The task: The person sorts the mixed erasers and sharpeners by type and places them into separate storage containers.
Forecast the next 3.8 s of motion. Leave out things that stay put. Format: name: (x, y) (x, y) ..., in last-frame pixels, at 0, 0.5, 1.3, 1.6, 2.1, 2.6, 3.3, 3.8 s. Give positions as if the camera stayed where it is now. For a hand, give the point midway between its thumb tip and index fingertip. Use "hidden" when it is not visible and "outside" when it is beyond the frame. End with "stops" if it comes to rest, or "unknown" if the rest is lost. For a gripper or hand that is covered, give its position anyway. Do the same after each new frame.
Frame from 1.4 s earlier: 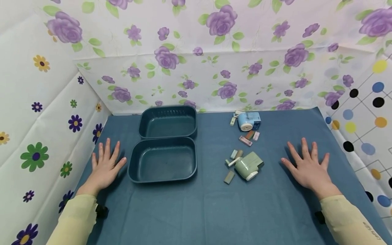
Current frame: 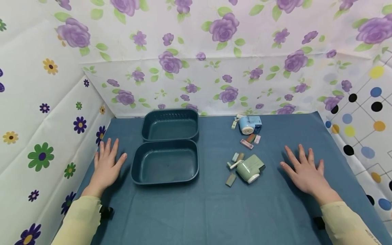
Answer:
left hand: (122, 146) (121, 140) (138, 127) (140, 125) (142, 126) unknown
right hand: (279, 154) (275, 152) (263, 150) (258, 152) (252, 154) (246, 158) (244, 161) (244, 162)

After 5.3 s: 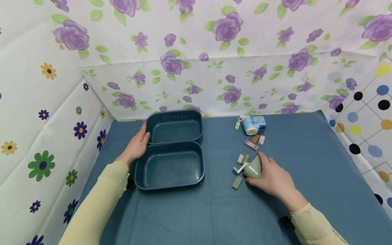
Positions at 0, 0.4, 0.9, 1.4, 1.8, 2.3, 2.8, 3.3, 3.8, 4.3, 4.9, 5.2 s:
green crank pencil sharpener: (255, 168) (256, 165) (246, 155) (229, 147) (210, 138) (187, 132) (177, 128) (168, 127) (168, 129) stops
right hand: (249, 165) (249, 161) (239, 149) (221, 144) (204, 136) (182, 131) (172, 127) (165, 125) (164, 127) (159, 128) (163, 128) (168, 125)

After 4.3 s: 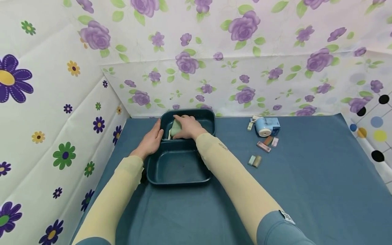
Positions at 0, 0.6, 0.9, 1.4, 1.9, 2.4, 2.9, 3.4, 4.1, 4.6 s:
right hand: (172, 126) (175, 126) (180, 123) (193, 118) (214, 121) (233, 120) (254, 117) (266, 122) (266, 124) (260, 130)

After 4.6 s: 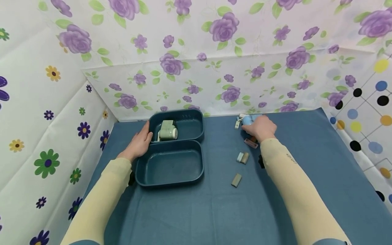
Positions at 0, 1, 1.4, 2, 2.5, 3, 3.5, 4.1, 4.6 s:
blue crank pencil sharpener: (252, 122) (253, 122) (252, 121) (252, 122) (251, 121) (252, 120) (254, 117) (242, 121) (224, 125)
right hand: (246, 127) (249, 124) (246, 128) (247, 128) (246, 129) (247, 126) (250, 122) (238, 119) (219, 124)

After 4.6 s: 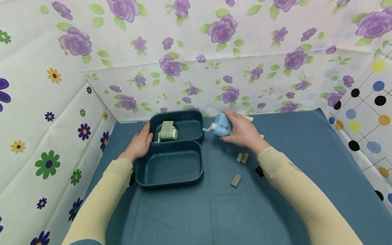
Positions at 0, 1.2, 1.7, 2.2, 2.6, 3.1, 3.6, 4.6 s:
blue crank pencil sharpener: (223, 125) (193, 124) (193, 123) (193, 120) (190, 126) (187, 128) stops
right hand: (219, 124) (190, 123) (189, 121) (190, 119) (187, 124) (185, 127) unknown

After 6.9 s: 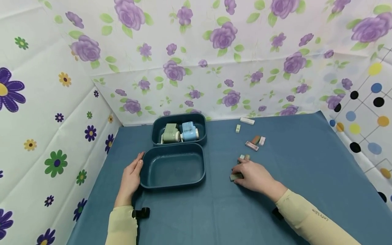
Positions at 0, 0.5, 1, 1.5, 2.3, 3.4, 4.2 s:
gray-green rectangular eraser: (236, 177) (235, 176) (235, 175) (235, 171) (232, 162) (195, 162) (177, 167)
right hand: (230, 177) (228, 176) (229, 175) (229, 172) (225, 162) (190, 163) (172, 167)

